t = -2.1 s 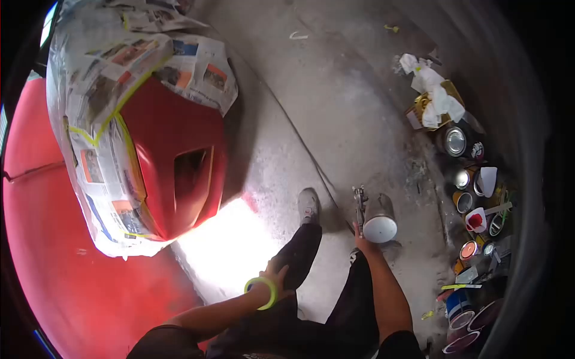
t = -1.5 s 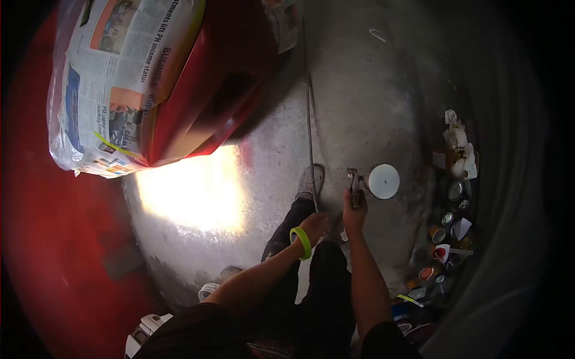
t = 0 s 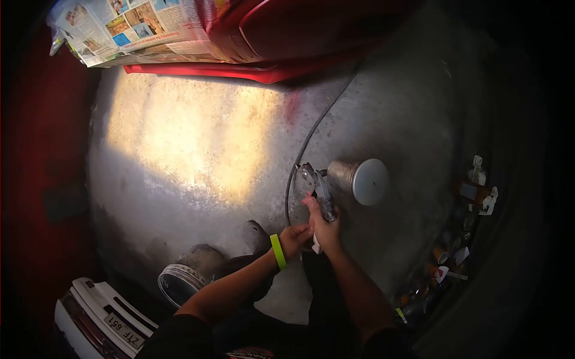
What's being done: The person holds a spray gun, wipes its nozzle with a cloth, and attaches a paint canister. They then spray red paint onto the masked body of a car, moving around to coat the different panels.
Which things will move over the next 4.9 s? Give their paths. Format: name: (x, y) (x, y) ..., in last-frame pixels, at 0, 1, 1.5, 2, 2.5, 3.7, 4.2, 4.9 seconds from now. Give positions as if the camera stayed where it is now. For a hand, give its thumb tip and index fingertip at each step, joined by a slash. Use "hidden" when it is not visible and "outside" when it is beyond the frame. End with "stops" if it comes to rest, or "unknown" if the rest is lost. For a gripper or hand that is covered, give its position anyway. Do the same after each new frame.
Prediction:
metal spray gun with paint cup: (327, 184) (294, 143) (260, 141) (273, 150) (300, 154) (296, 151) (303, 158) (347, 160)
black air hose: (287, 205) (276, 149) (272, 165) (271, 161) (274, 160) (279, 157) (279, 153) (286, 171)
left hand: (312, 230)/(319, 233) (278, 179)/(278, 176) (290, 191)/(291, 186) (283, 187)/(284, 182) (282, 190)/(283, 183) (292, 186)/(294, 179) (300, 168)/(298, 165) (283, 159)/(295, 156)
right hand: (309, 202)/(308, 197) (286, 152)/(288, 156) (253, 149)/(258, 152) (266, 160)/(270, 161) (290, 161)/(295, 163) (290, 166)/(290, 161) (295, 172)/(295, 170) (336, 169)/(333, 170)

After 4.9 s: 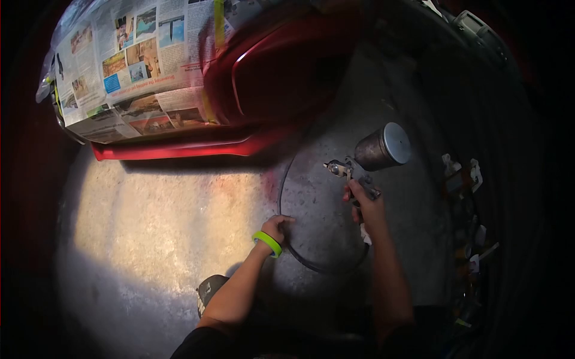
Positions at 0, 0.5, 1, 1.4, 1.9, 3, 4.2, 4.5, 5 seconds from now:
metal spray gun with paint cup: (358, 169) (342, 176) (310, 150) (261, 156) (281, 192) (247, 223) (270, 203) (265, 204) (292, 195)
black air hose: (286, 239) (286, 242) (285, 245) (268, 221) (238, 279) (235, 297) (218, 262) (218, 269) (224, 267)
left hand: (279, 228)/(291, 220) (291, 220)/(293, 219) (294, 240)/(285, 234) (289, 256)/(282, 246) (200, 199)/(201, 209) (139, 221)/(149, 226) (175, 192)/(191, 197) (168, 196)/(182, 201) (170, 196)/(182, 204)
right hand: (352, 181)/(348, 190) (340, 189)/(334, 200) (304, 166)/(305, 178) (255, 174)/(261, 183) (274, 203)/(278, 205) (239, 232)/(244, 230) (256, 216)/(256, 208) (254, 214)/(253, 205) (278, 207)/(275, 201)

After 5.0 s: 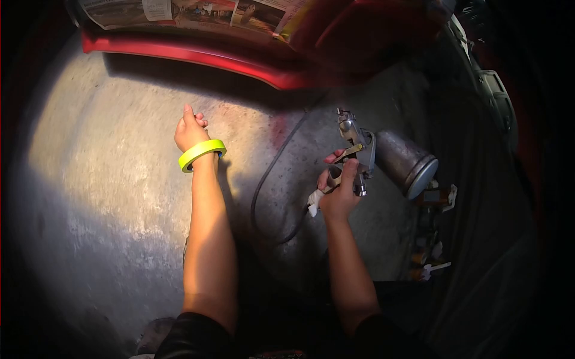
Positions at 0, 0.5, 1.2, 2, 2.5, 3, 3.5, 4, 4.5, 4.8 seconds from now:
metal spray gun with paint cup: (368, 151) (348, 149) (384, 153) (435, 128) (521, 132) (530, 129) hidden (516, 145) (491, 159) (477, 170)
black air hose: (252, 214) (234, 189) (244, 180) (335, 207) (398, 230) (494, 222) (511, 213) (478, 209) (439, 203) (468, 202)
left hand: (185, 105)/(200, 119) (195, 103)/(208, 117) (203, 103)/(216, 116) (212, 103)/(222, 118) (228, 114)/(231, 130) (250, 238)/(235, 212) (260, 256)/(224, 220) (262, 259)/(225, 221) unknown
right hand: (353, 159)/(340, 151) (326, 153)/(323, 143) (364, 164)/(347, 149) (402, 168)/(412, 144) (509, 152)/(493, 148) (534, 149)/(512, 155) unknown

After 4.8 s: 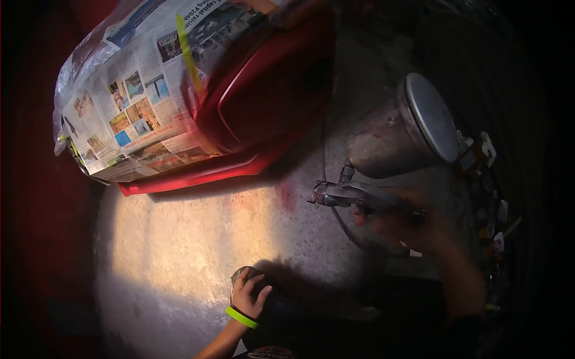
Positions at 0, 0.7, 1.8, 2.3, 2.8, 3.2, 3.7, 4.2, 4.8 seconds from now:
metal spray gun with paint cup: (365, 184) (332, 219) (317, 201) (314, 206) (308, 209) (328, 195) (340, 184) (362, 163) (391, 151)
black air hose: (349, 235) hidden (284, 259) (286, 258) (276, 265) (281, 265) (287, 259) (300, 248) (311, 243)
left hand: (270, 291)/(260, 273) (328, 244)/(335, 230) (313, 262)/(322, 261) (288, 255)/(289, 259) (268, 273)/(256, 269) (268, 271)/(256, 268) (271, 270)/(257, 267) (273, 269)/(261, 265) (269, 268)/(256, 265)
right hand: (365, 227)/(363, 215) (322, 255)/(321, 246) (303, 224)/(301, 227) (302, 224)/(300, 227) (299, 226)/(299, 231) (317, 209)/(317, 215) (337, 200)/(332, 206) (357, 183)/(351, 184) (391, 172)/(376, 174)

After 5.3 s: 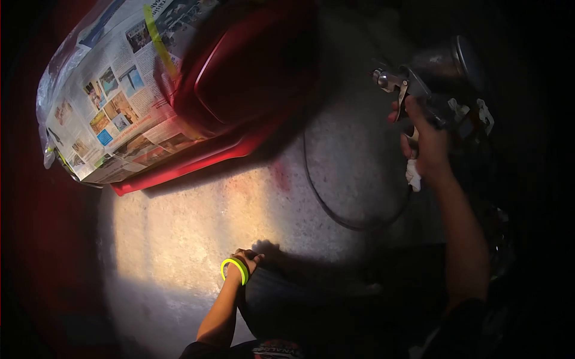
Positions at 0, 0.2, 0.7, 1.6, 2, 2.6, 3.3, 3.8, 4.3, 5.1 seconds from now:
metal spray gun with paint cup: (417, 84) (392, 91) (398, 75) (375, 48) (390, 58) (380, 69) (390, 85) (394, 68) (392, 81) (393, 98)
black air hose: (331, 215) (337, 211) (338, 224) (350, 193) (359, 185) (368, 190) (377, 188) (369, 190) (373, 189) (359, 203)
left hand: (262, 255)/(254, 255) (264, 254)/(255, 254) (259, 256)/(251, 257) (253, 261)/(249, 261) (251, 265)/(246, 265) (246, 265)/(245, 264) (255, 265)/(249, 264) (254, 264)/(250, 265) (254, 263)/(249, 264) (256, 260)/(251, 261)
right hand: (408, 95)/(397, 103) (393, 107)/(379, 115) (387, 78)/(379, 88) (365, 56)/(365, 69) (387, 68)/(377, 77) (374, 82)/(369, 92) (387, 96)/(381, 109) (383, 77)/(386, 93) (392, 91)/(387, 104) (384, 106)/(385, 119)

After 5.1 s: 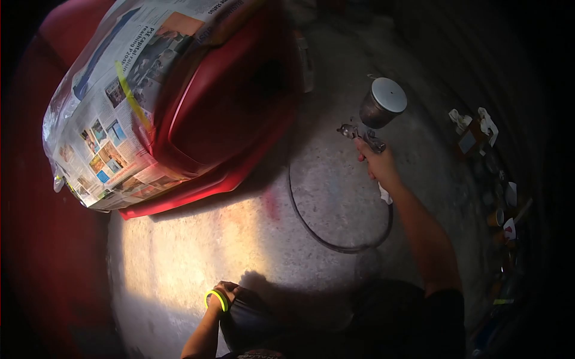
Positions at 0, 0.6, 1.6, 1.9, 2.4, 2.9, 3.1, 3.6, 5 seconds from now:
metal spray gun with paint cup: (367, 129) (358, 132) (327, 132) (391, 94) (348, 76) (395, 13) outside (399, 27) (378, 89)
black air hose: (327, 244) (324, 240) (324, 243) (327, 238) (330, 232) (337, 214) (352, 206) (359, 207) (357, 218)
left hand: (240, 289)/(237, 288) (243, 288)/(240, 287) (242, 289)/(239, 289) (239, 290)/(235, 290) (242, 288)/(237, 289) (239, 289)/(235, 289) (239, 289)/(234, 289) (239, 289)/(235, 289) (244, 316)/(221, 302)
right hand: (355, 140)/(359, 153) (354, 152)/(353, 163) (322, 165)/(319, 168) (380, 112)/(376, 124) (353, 105)/(346, 124) (380, 23)/(380, 34) (386, 6)/(371, 25) (392, 39)/(390, 56) (371, 97)/(360, 109)

